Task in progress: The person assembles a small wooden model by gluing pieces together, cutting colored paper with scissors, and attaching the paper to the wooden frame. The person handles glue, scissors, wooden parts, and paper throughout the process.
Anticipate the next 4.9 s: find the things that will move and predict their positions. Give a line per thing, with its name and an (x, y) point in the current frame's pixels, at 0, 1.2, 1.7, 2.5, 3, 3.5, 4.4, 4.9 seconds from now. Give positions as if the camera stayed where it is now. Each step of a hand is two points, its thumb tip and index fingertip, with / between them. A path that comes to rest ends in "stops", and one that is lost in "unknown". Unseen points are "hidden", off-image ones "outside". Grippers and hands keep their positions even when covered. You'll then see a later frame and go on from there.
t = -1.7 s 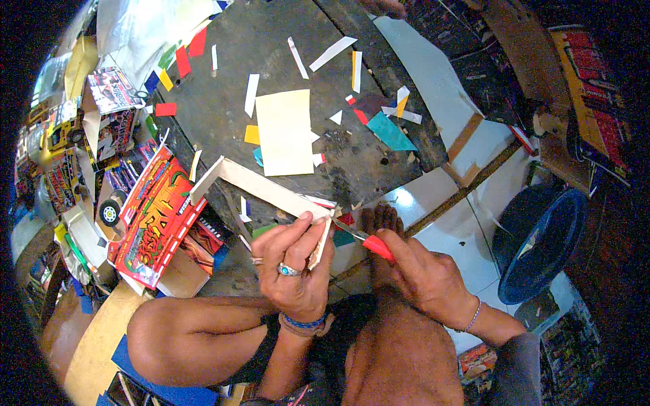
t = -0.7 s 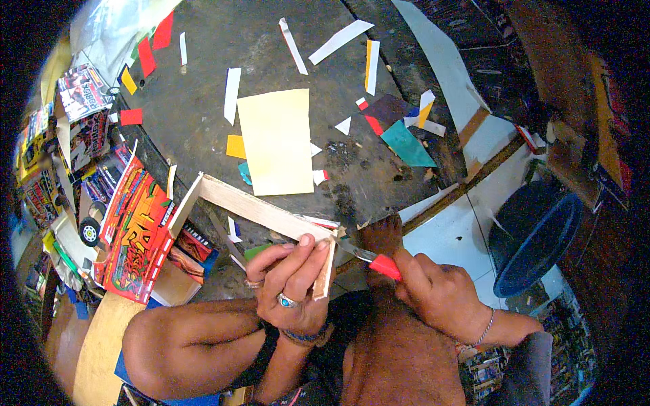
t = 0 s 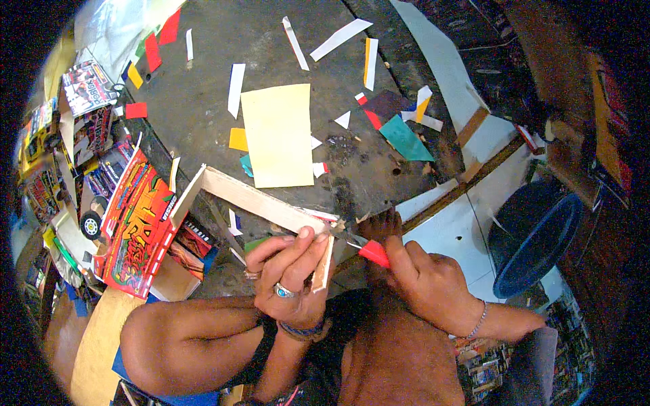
U-shaped wooden frame: (259, 203) (202, 296) (278, 366) (314, 358) (326, 343) (250, 210) (249, 186) (249, 174)
red utility knife: (372, 252) (400, 311) outside outside (410, 365) (420, 189) (431, 168) (431, 168)
left hand: (326, 243)/(323, 238) (192, 343)/(166, 302) (261, 384)/(230, 349) (298, 372)/(289, 341) (320, 355)/(304, 331) (307, 261)/(295, 261) (285, 198)/(242, 161) (259, 223)/(190, 196)
right hand: (393, 278)/(392, 238) (383, 283)/(375, 241) (344, 359)/(311, 288) (345, 351)/(334, 320) (370, 317)/(363, 277) (414, 195)/(424, 181) (337, 130)/(339, 121) (299, 152)/(305, 134)

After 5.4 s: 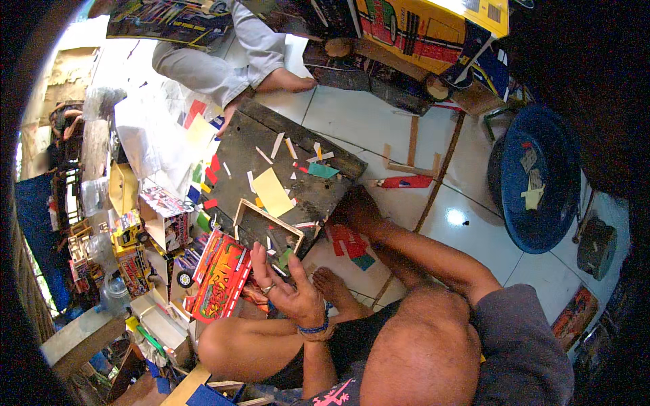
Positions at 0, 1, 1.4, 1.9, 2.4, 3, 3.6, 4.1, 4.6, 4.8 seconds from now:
red BISMILLAH sticker: hidden (374, 241) (362, 249) (379, 255) (372, 262) (368, 269) stops
left hand: (291, 260)/(260, 248) (369, 255)/(362, 252) (363, 260)/(360, 259) (380, 255)/(370, 247) (376, 256)/(365, 250) stops
right hand: (337, 214)/(339, 198) (376, 237)/(381, 196) (388, 255)/(386, 247) (396, 245)/(391, 236) (389, 249)/(388, 247) (389, 250)/(387, 251) (391, 252)/(389, 248) stops

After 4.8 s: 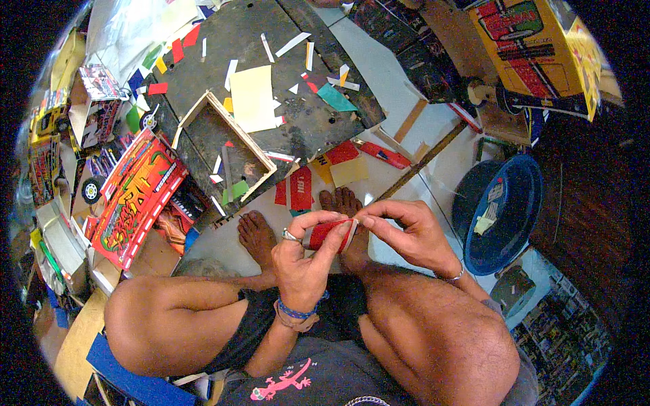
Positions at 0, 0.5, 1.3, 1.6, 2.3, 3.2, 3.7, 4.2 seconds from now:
red BISMILLAH sticker: (331, 234) (341, 213) (251, 202) (301, 191) (291, 183) (298, 183) (298, 182) (304, 185)
pale yellow sticker backing sheet: hidden hidden (368, 208) (370, 174) stops
small white glue bottle: hidden hidden hidden (447, 203) (441, 190) (410, 211) (409, 211) hidden
left hand: (342, 226)/(330, 212) (348, 228)/(336, 217) (213, 242)/(216, 238) (262, 233)/(260, 225) (252, 226)/(250, 214) (253, 218)/(254, 210) (256, 217)/(255, 206) (273, 222)/(270, 213)
right hand: (365, 223)/(360, 219) (356, 217)/(353, 213) (398, 199)/(404, 193) (360, 210)/(363, 191) (427, 188)/(435, 183) (399, 214)/(406, 208) (395, 214)/(406, 207) (393, 261)/(401, 257)

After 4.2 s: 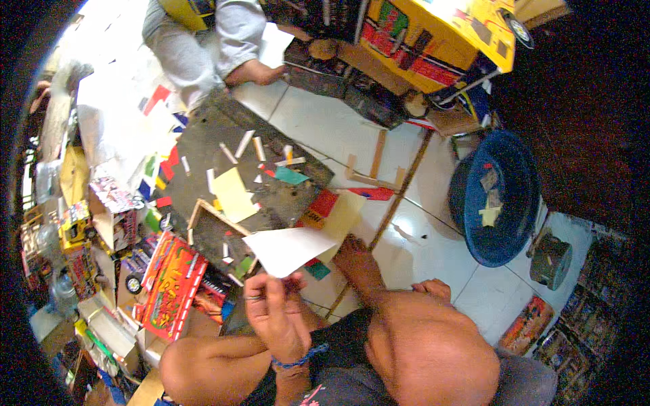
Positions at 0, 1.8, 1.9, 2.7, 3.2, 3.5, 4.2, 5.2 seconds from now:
U-shaped wooden frame: (223, 218) (257, 236) (261, 236) (274, 232) (265, 238) hidden hidden hidden
red BISMILLAH sticker: (286, 250) (330, 260) (331, 260) (305, 273) (291, 203) (279, 226) (275, 234) (272, 240)
left hand: (270, 282)/(267, 277) (252, 251)/(233, 226) (256, 251)/(238, 225) (228, 258)/(253, 218) (211, 253)/(253, 219) (216, 256)/(262, 220) (261, 245)/(262, 219) (262, 241)/(261, 223)
right hand: (411, 283)/(418, 277) (346, 222)/(348, 216) (349, 226)/(352, 219) (302, 247)/(299, 233) (323, 169)/(313, 169) (311, 217)/(303, 214) (308, 226)/(303, 221) (307, 232)/(302, 225)

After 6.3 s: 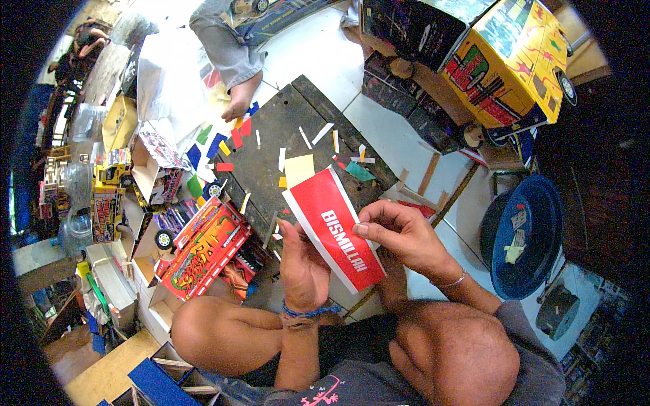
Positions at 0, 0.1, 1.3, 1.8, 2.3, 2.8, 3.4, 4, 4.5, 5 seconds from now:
left hand: (273, 224)/(318, 201) (275, 224)/(319, 200) (318, 226)/(326, 211) (325, 224)/(330, 212) (326, 223)/(329, 210) (325, 222)/(328, 204) (325, 220)/(328, 204) (326, 220)/(327, 203) (313, 215)/(310, 197) (315, 217)/(306, 202)
right hand: (367, 230)/(358, 224) (367, 229)/(358, 224) (367, 230)/(359, 222) (367, 230)/(359, 223) (367, 230)/(359, 222) (367, 229)/(358, 222) (368, 229)/(358, 220) (367, 230)/(357, 221) (349, 251)/(344, 240) (346, 247)/(342, 241)

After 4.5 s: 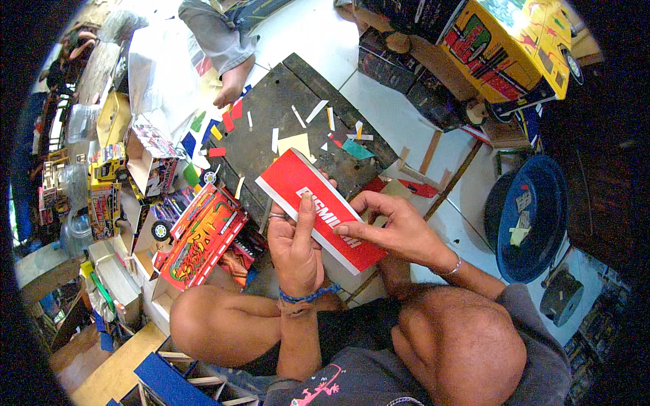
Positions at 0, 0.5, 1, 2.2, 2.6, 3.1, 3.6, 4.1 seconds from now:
red BISMILLAH sticker: (320, 211) (321, 213) (306, 210) (303, 210) (303, 210) (301, 171) (375, 7) hidden
left hand: (308, 197)/(304, 178) (311, 199)/(301, 183) (289, 198)/(281, 188) (286, 198)/(278, 189) (287, 198)/(278, 188) (333, 207)/(318, 190) (431, 146)/(382, 72) unknown
right hand: (348, 234)/(342, 222) (344, 230)/(341, 224) (352, 229)/(345, 222) (349, 229)/(342, 219) (347, 229)/(341, 223) (346, 204)/(335, 209) (458, 167)/(440, 140) unknown

